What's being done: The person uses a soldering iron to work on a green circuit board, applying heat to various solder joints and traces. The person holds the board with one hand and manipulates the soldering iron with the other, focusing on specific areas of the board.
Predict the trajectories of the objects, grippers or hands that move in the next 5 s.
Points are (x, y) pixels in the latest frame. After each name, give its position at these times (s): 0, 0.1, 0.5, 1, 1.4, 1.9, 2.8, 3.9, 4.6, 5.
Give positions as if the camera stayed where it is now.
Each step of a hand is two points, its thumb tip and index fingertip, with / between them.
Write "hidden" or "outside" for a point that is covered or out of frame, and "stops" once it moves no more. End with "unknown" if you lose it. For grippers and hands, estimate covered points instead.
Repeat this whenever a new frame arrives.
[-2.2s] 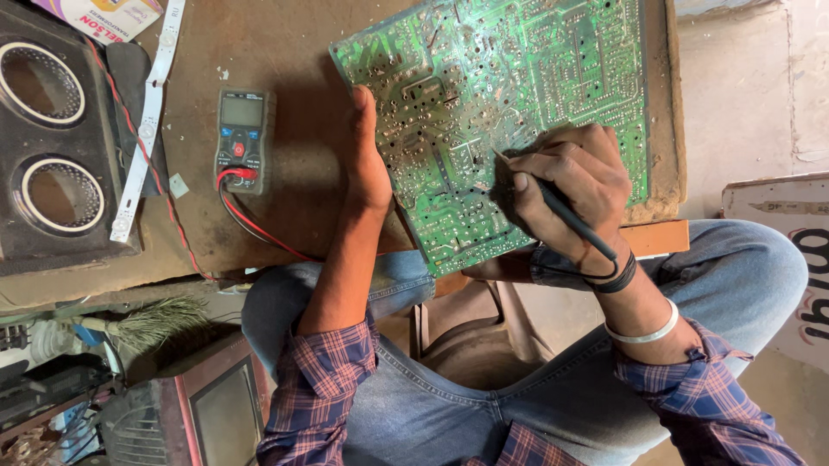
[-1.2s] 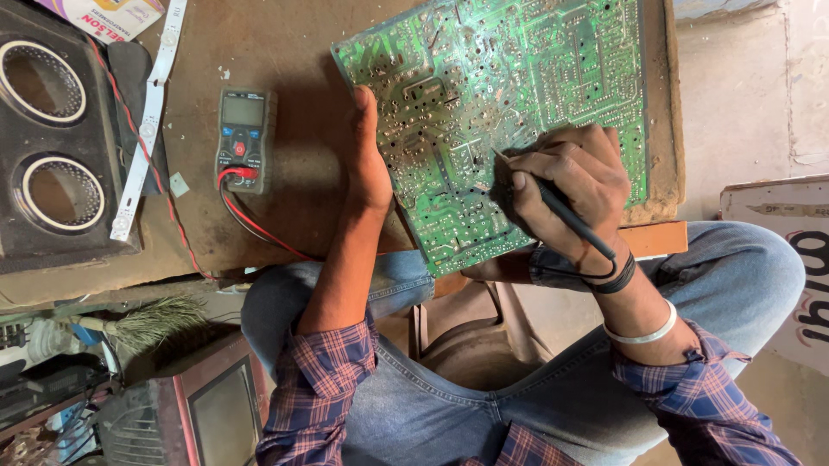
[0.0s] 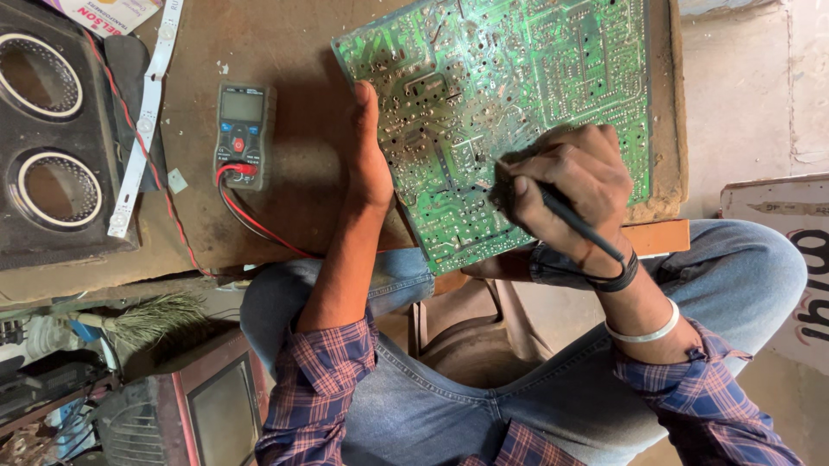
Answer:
black pen-shaped soldering iron: (561, 210) (561, 209) (557, 213) (559, 212) (557, 214) (553, 215) (554, 211) (558, 229) (585, 199) (579, 217)
right hand: (514, 180)/(517, 169) (517, 175)/(519, 168) (515, 182)/(517, 172) (517, 176)/(524, 172) (512, 183)/(521, 178) (515, 186)/(517, 176) (515, 183)/(517, 173) (523, 216)/(511, 177) (554, 162)/(567, 136) (527, 182)/(532, 170)

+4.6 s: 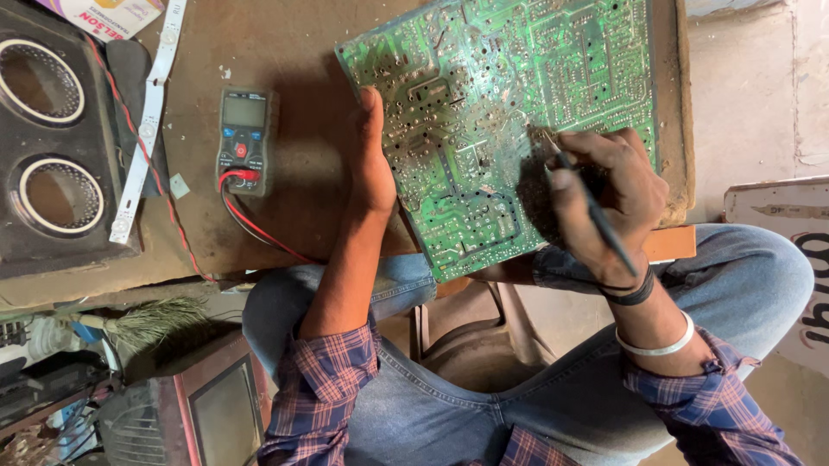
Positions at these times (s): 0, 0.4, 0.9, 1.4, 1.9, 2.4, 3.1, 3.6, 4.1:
black pen-shaped soldering iron: (588, 202) (583, 219) (574, 220) (575, 222) (569, 225) (588, 219) (575, 205) (584, 204) (596, 184)
green circuit board: (505, 118) (506, 118) (505, 124) (505, 126) (504, 124) (506, 124) (506, 126) (517, 123) (546, 102)
left hand: (368, 102)/(380, 71) (370, 101)/(387, 72) (360, 102)/(383, 76) (361, 101)/(387, 78) (360, 101)/(388, 78) (362, 102)/(387, 79) (362, 102)/(388, 79) (379, 92)/(397, 62) (445, 29)/(467, 13)
right hand: (558, 165)/(571, 139) (530, 184)/(536, 172) (525, 184)/(531, 175) (525, 190)/(531, 177) (520, 193)/(525, 179) (544, 176)/(552, 167) (545, 166)/(568, 157) (555, 167)/(573, 161) (582, 144)/(597, 139)

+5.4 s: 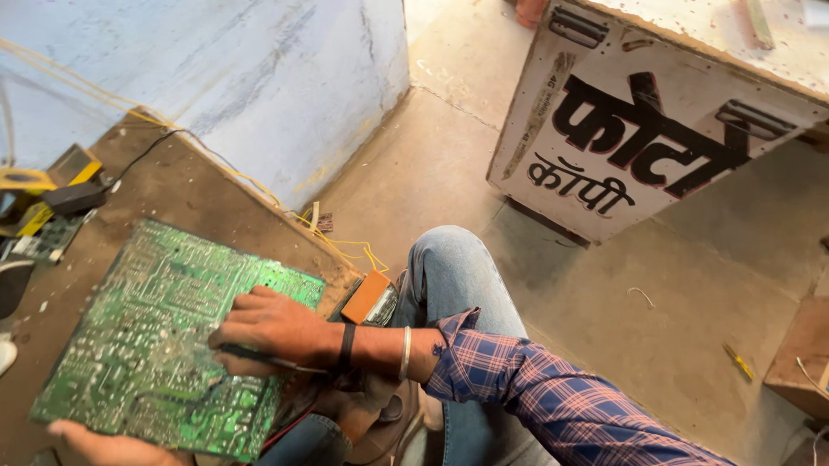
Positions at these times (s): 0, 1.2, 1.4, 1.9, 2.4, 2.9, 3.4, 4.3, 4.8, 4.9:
black pen-shaped soldering iron: (266, 359) (258, 421) (246, 444) (235, 453) (223, 461) outside outside outside outside outside
green circuit board: (179, 337) (151, 391) (127, 412) outside (211, 365) (204, 362) (190, 363) (150, 402) (134, 420) (131, 424)
left hand: (56, 424)/(73, 378) (240, 383)/(236, 343) (347, 360)/(349, 320) (282, 372)/(279, 341) outside/(75, 458) (51, 465)/(70, 416) (58, 452)/(76, 412) outside outside outside
right hand: (224, 360)/(223, 348) (224, 424)/(200, 417) (207, 447)/(179, 440) outside (181, 457)/(166, 455) (166, 465)/(164, 455) (156, 463)/(144, 451) outside outside outside

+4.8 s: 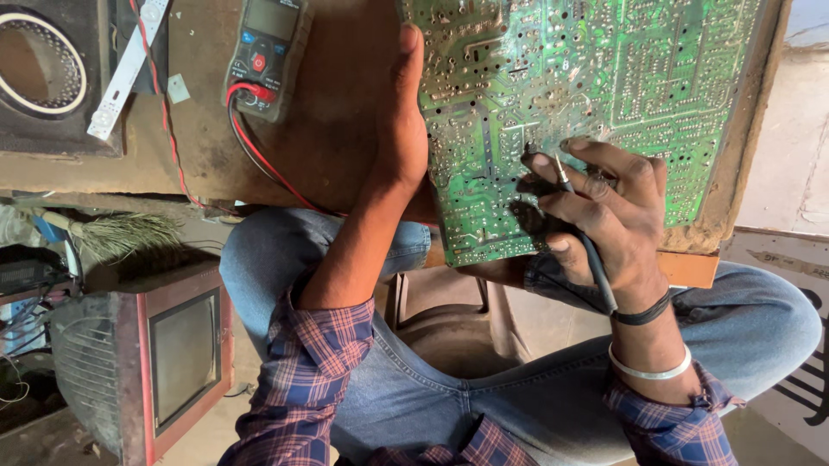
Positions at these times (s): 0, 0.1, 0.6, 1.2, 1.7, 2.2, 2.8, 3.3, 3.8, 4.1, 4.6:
black pen-shaped soldering iron: (586, 237) (580, 235) (572, 226) (614, 220) (606, 219) (605, 217) (630, 228) (631, 212) (628, 251) (611, 256) (614, 253)
green circuit board: (573, 110) (567, 108) (561, 108) (560, 105) (559, 108) (561, 108) (559, 110) (556, 106) (557, 110) stops
left hand: (410, 62)/(423, 29) (403, 65)/(417, 32) (393, 82)/(396, 45) (396, 80)/(401, 46) (393, 71)/(409, 39) (397, 76)/(409, 44) (393, 71)/(408, 38) (394, 78)/(400, 42) (396, 80)/(399, 43) (392, 78)/(396, 43) (389, 71)/(395, 38)
right hand: (540, 236)/(548, 209) (536, 236)/(544, 201) (520, 224)/(529, 192) (575, 186)/(577, 171) (572, 177)/(571, 175) (571, 175)/(572, 171) (639, 252)/(588, 172) (595, 173)/(617, 156) (580, 211)/(582, 214) (559, 222)/(564, 216) (562, 216)/(567, 214)

